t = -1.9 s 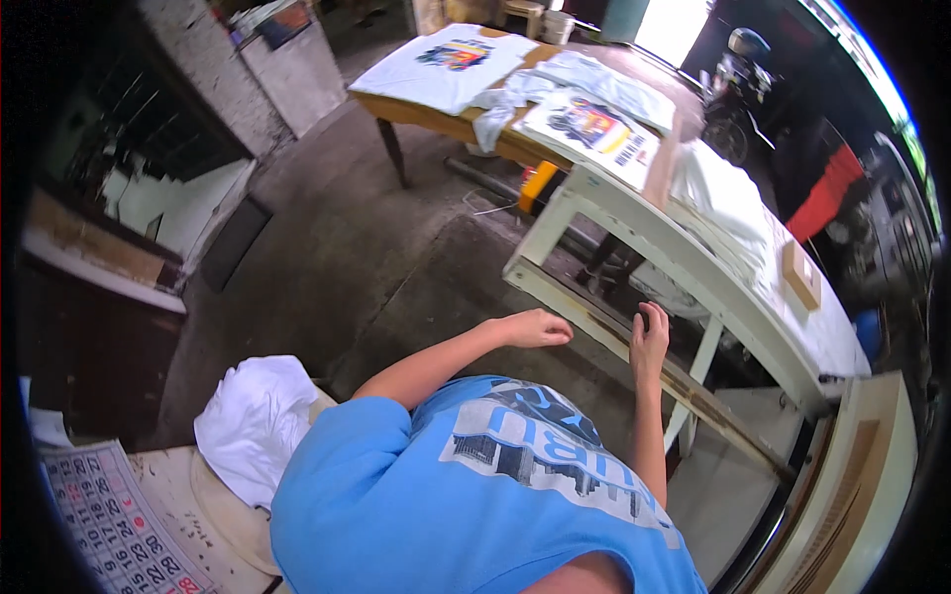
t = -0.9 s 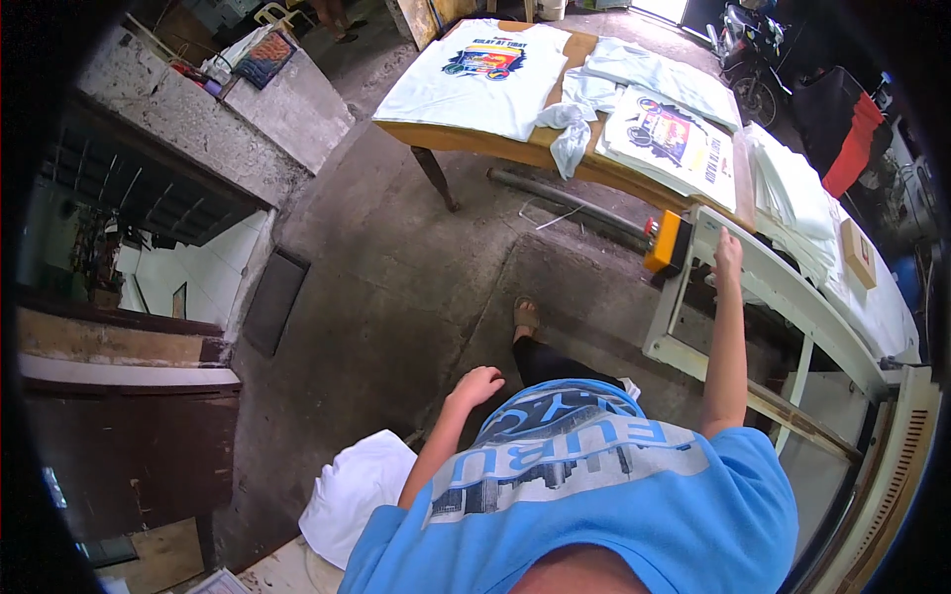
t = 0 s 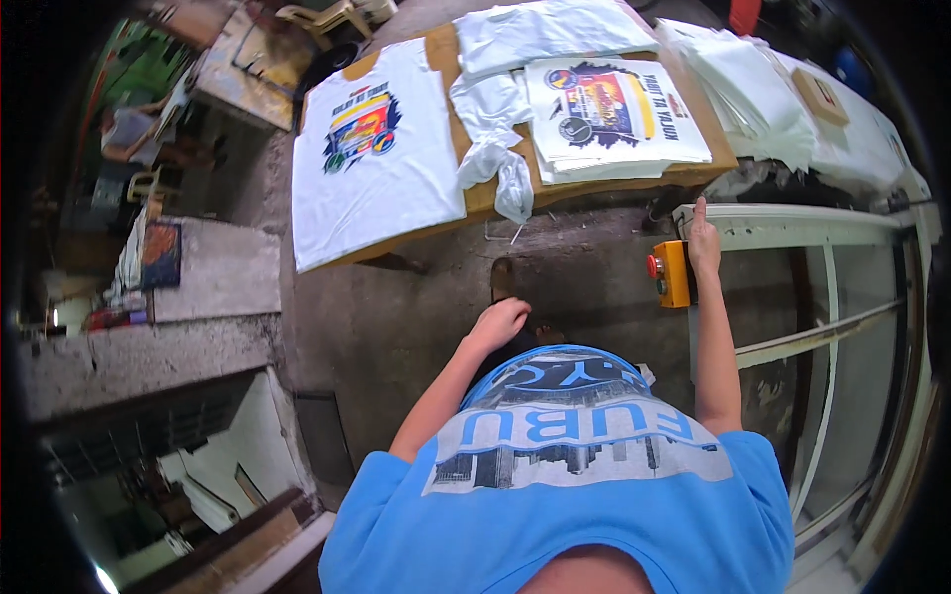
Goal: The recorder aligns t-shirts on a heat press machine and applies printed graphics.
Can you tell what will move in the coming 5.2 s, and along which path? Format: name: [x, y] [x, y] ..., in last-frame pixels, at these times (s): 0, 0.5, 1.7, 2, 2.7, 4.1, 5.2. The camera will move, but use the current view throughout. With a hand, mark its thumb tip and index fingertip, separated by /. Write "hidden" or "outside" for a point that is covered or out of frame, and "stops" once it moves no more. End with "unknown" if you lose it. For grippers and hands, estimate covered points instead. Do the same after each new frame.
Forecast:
left hand: [524, 314]/[526, 311] [541, 175]/[545, 169] [553, 170]/[560, 157] [556, 160]/[557, 158] [551, 150]/[545, 148] [561, 163]/[555, 165] [557, 151]/[564, 155]
right hand: [701, 200]/[690, 237] [737, 218]/[718, 244] [736, 231]/[729, 251] [734, 236]/[726, 255] stops

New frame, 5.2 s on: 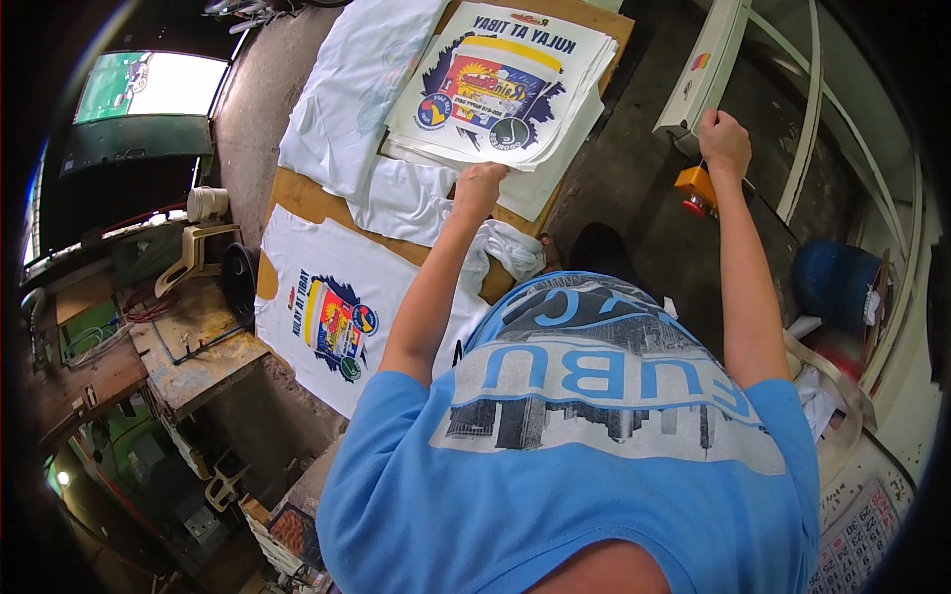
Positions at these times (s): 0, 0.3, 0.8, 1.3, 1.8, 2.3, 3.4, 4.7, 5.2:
left hand: [500, 178]/[508, 175] [530, 172]/[529, 170] [537, 172]/[542, 187] [513, 173]/[511, 177] [531, 189]/[524, 191] [531, 195]/[514, 190] [516, 172]/[509, 176] [530, 187]/[523, 180] [531, 191]/[527, 183]

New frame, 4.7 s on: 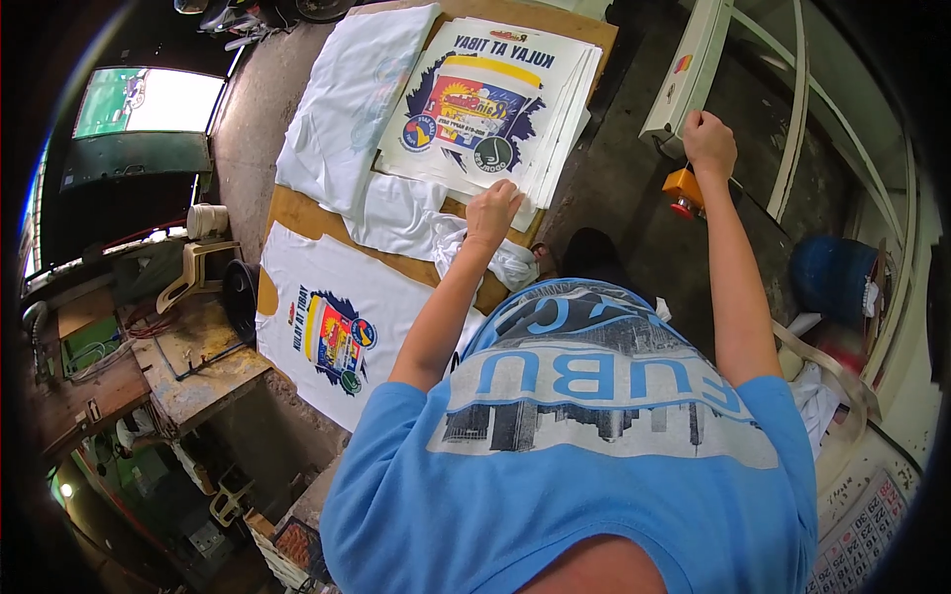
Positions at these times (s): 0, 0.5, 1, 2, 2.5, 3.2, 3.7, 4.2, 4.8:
left hand: [522, 197]/[514, 190] [522, 201]/[518, 193] [516, 208]/[514, 197] [533, 200]/[538, 196] [528, 200]/[528, 198] [517, 198]/[510, 205] [509, 187]/[533, 211] [518, 189]/[534, 207] [513, 198]/[514, 201]

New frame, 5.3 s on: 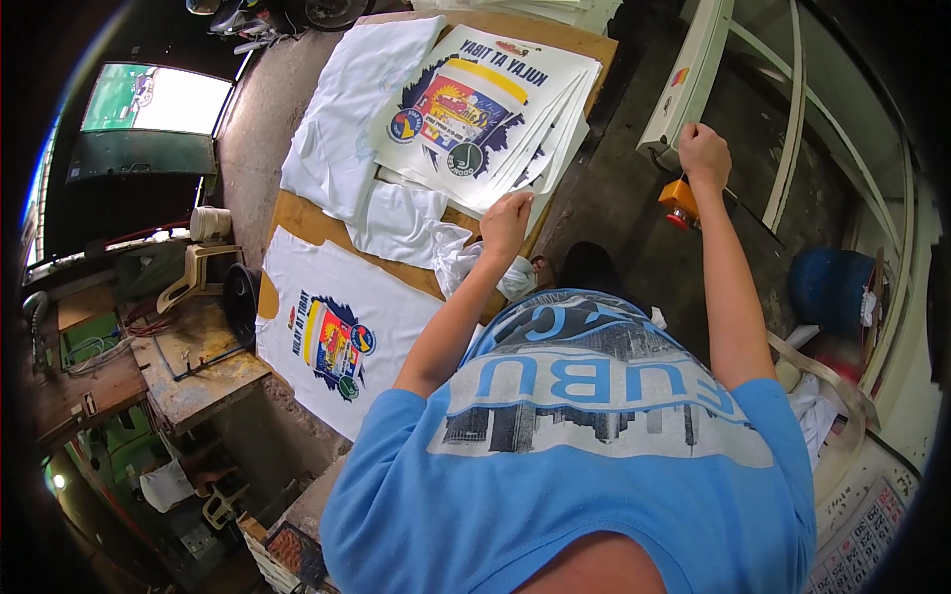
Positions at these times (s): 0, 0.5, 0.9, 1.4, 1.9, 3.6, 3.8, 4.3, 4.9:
stack of printed transfer sheets: [473, 108] [477, 112] [477, 113] [475, 114] [477, 113] [481, 116] [478, 115] [487, 122] [487, 122]
left hand: [531, 200]/[528, 196] [541, 193]/[540, 190] [542, 190]/[536, 187] [544, 197]/[531, 198] [503, 226]/[501, 212] [512, 220]/[507, 210] [512, 215]/[508, 208] [550, 304]/[565, 297] unknown

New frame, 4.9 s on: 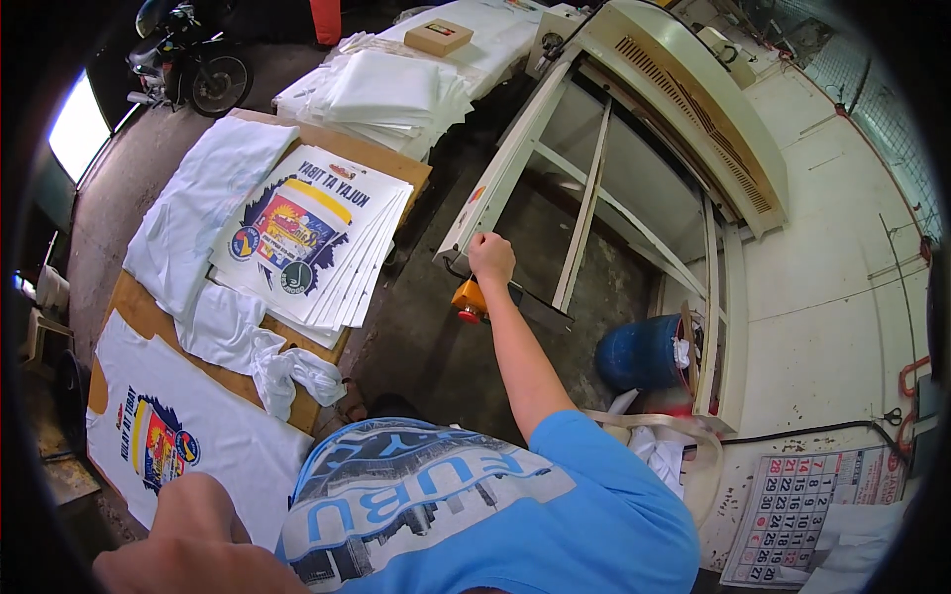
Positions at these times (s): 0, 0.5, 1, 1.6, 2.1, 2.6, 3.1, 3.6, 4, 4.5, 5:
plain white t-shirt: [657, 457] [657, 457] [657, 457] [657, 457] [657, 457] [653, 550] [640, 525] [640, 521] [657, 537] [655, 581] [707, 565]
right hand: [483, 234]/[484, 243] [465, 265]/[480, 253] [486, 381]/[490, 371] [517, 586]/[517, 587] [523, 566]/[522, 566] [603, 555]/[607, 552] [657, 521]/[667, 516] [653, 518]/[664, 518] [634, 535]/[632, 536] [703, 590]/[700, 585] [748, 592]/[751, 580]

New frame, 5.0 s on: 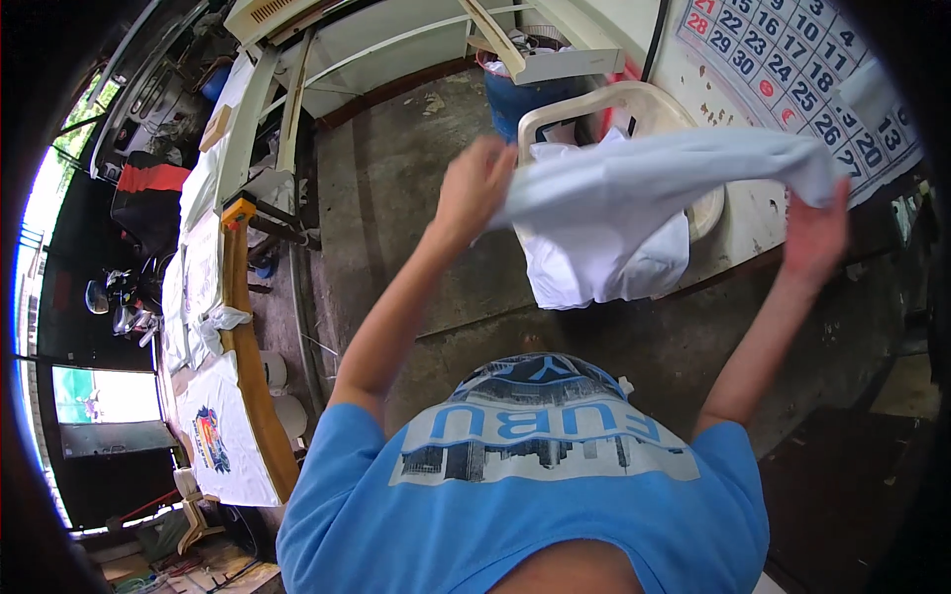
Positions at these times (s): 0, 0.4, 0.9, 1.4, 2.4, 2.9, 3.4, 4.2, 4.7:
plain white t-shirt: [639, 181] [634, 256] [599, 243] stops
left hand: [514, 160]/[503, 157] [521, 213]/[521, 199] [474, 351]/[468, 349] [480, 367]/[471, 372] [426, 337]/[425, 337] [420, 351]/[420, 353] [414, 321]/[413, 323] [419, 290]/[422, 304] [448, 312]/[442, 319]
right hand: [842, 186]/[824, 158] [772, 343]/[765, 329] [666, 262]/[674, 255] [610, 270]/[639, 234] [621, 276]/[646, 237] [613, 281]/[650, 252] stops

